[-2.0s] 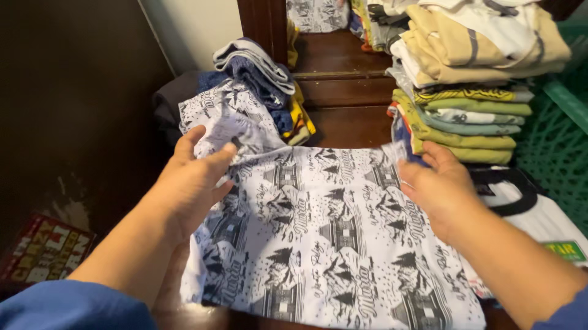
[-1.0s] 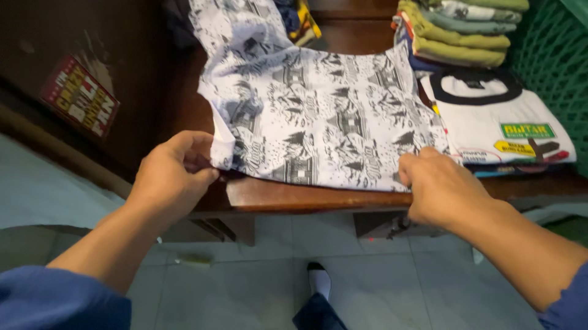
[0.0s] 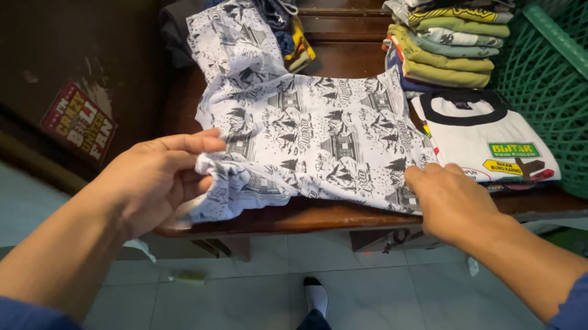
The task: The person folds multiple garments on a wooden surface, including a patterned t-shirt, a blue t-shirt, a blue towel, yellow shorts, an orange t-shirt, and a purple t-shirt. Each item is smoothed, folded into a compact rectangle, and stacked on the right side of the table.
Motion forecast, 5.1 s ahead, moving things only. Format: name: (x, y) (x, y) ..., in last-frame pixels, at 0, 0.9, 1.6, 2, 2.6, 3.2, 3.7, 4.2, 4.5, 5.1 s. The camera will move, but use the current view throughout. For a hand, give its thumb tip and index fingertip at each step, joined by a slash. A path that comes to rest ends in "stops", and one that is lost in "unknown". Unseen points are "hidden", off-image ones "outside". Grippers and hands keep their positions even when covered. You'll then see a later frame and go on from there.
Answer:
white patterned t-shirt with orange lettering: (308, 138) (290, 136) (296, 156) (296, 151) (298, 161) (291, 152) (290, 155) (304, 167) (300, 174) (299, 174)
left hand: (199, 157)/(220, 152) (212, 114)/(211, 138) (198, 174)/(187, 185) (195, 168)/(180, 169) (201, 144)/(168, 131) (242, 88)/(231, 83) (215, 79)/(199, 66) (226, 199)/(221, 187) (209, 151)/(210, 149) (282, 181)/(259, 139)
right hand: (435, 211)/(417, 191) (375, 181)/(370, 147) (393, 179)/(395, 173) (414, 193)/(398, 170) (397, 164)/(390, 129) (353, 117)/(336, 78) (378, 118)/(367, 108) (405, 167)/(388, 152) (408, 172)/(396, 152) (402, 191)/(416, 139)

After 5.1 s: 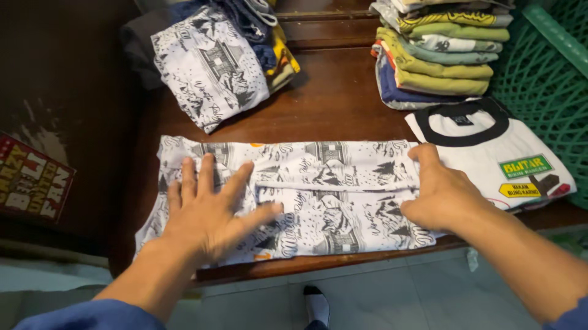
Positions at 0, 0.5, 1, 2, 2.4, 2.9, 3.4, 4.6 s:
white patterned t-shirt with orange lettering: (294, 197) (308, 198) (288, 203) (263, 201) (223, 207) (392, 285) (516, 164) (514, 156)
left hand: (277, 211)/(247, 161) (366, 202)/(345, 157) (219, 90)/(262, 123) (252, 177)/(249, 191) (169, 124)/(247, 116) (289, 195)/(337, 174) (432, 115)/(439, 126) (437, 120)/(448, 120)
right hand: (406, 208)/(417, 149) (427, 180)/(408, 145) (321, 139)/(313, 74) (287, 174)/(286, 162) (276, 250)/(254, 231) (440, 179)/(381, 196) (537, 116)/(533, 102) (541, 142)/(529, 97)

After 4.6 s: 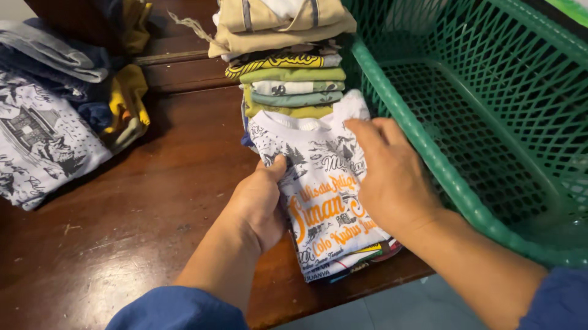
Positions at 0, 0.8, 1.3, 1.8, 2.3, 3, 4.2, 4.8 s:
white patterned t-shirt with orange lettering: (326, 192) (322, 190) (334, 191) (327, 202) (277, 177) stops
white patterned shorts: (41, 138) (41, 138) (41, 138) (41, 138) (41, 138) outside (136, 200) (109, 240)
left hand: (282, 154)/(303, 149) (307, 166)/(306, 162) (322, 166)/(311, 136) (311, 170)/(304, 143) (75, 167)/(39, 140) outside outside/(8, 201) (16, 247)/(17, 231)
right hand: (374, 164)/(350, 124) (356, 170)/(345, 125) (331, 177)/(338, 139) (326, 171)/(331, 139) (84, 162)/(82, 132) outside (193, 163)/(192, 137) (120, 218)/(73, 166)

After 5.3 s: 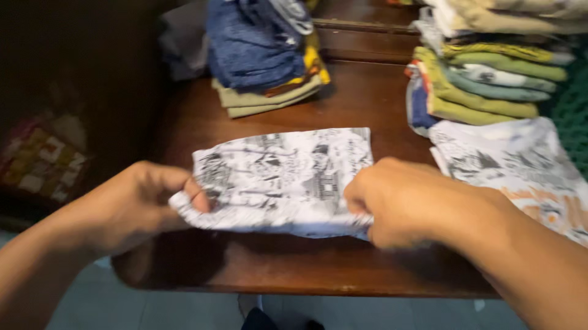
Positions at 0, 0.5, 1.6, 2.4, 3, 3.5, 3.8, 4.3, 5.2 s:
white patterned shorts: (285, 183) (295, 219) (295, 175) (308, 182) (314, 189) (340, 180) (344, 179) (342, 161) (350, 183)
left hand: (205, 219)/(213, 210) (189, 252)/(198, 239) (234, 141)/(226, 104) (295, 152)/(295, 154) (310, 182)/(298, 193) (290, 152)/(301, 176) (321, 173)/(314, 176) (359, 186)/(364, 138) (348, 168)/(337, 133)
right hand: (393, 230)/(374, 221) outside/(413, 318) (350, 148)/(369, 111) (328, 241)/(308, 201) (333, 247)/(300, 223) (376, 183)/(354, 180) (363, 179)/(355, 173) (352, 169)/(377, 134) (378, 171)/(400, 172)

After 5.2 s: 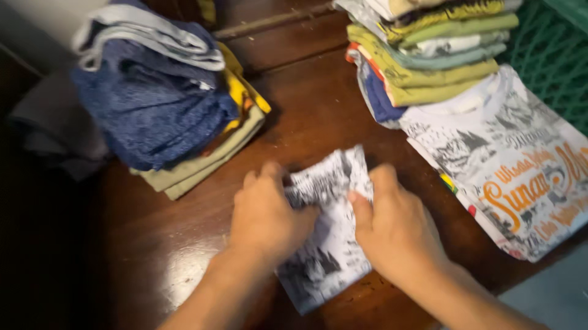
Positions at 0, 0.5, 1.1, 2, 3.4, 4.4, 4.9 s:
white patterned shorts: (329, 227) (509, 190) (547, 208) (539, 193) (515, 185) stops
blue shorts with gray cuffs and cartoon print: (152, 44) (152, 44) (152, 44) (152, 44) (264, 158) (266, 194) (278, 221)
left hand: (319, 208)/(290, 168) (496, 126)/(468, 131) (544, 145)/(496, 135) (505, 176)/(500, 123) (238, 139)/(239, 158) (231, 198)/(236, 190) (202, 322)/(221, 318)
right hand: (352, 193)/(374, 182) (523, 120)/(541, 125) (579, 162)/(567, 125) (512, 175)/(516, 127) (268, 182)/(272, 162) (291, 220)/(277, 115) (383, 202)/(361, 187)

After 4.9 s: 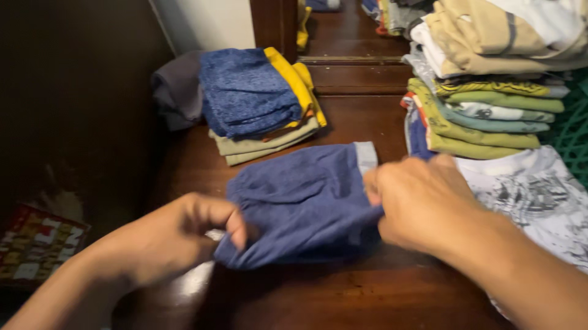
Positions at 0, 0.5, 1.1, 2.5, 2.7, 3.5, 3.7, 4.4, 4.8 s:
blue shorts with gray cuffs and cartoon print: (303, 206) (302, 253) (293, 241) (308, 219) (299, 207) (293, 213) (303, 218) (308, 230) (316, 126)
left hand: (224, 258)/(240, 257) (245, 231)/(235, 233) (282, 233)/(257, 176) (212, 228)/(222, 219) (215, 192)/(222, 193) (281, 204)/(274, 178) (278, 184)/(259, 171) (281, 175)/(290, 196) (258, 104)/(267, 103)
right hand: (397, 217)/(382, 202) (372, 274)/(362, 278) (302, 243)/(310, 177) (379, 159)/(369, 159) (353, 138)/(349, 126) (311, 214)/(312, 176) (348, 200)/(376, 161) (368, 182)/(345, 186) (356, 108)/(353, 79)

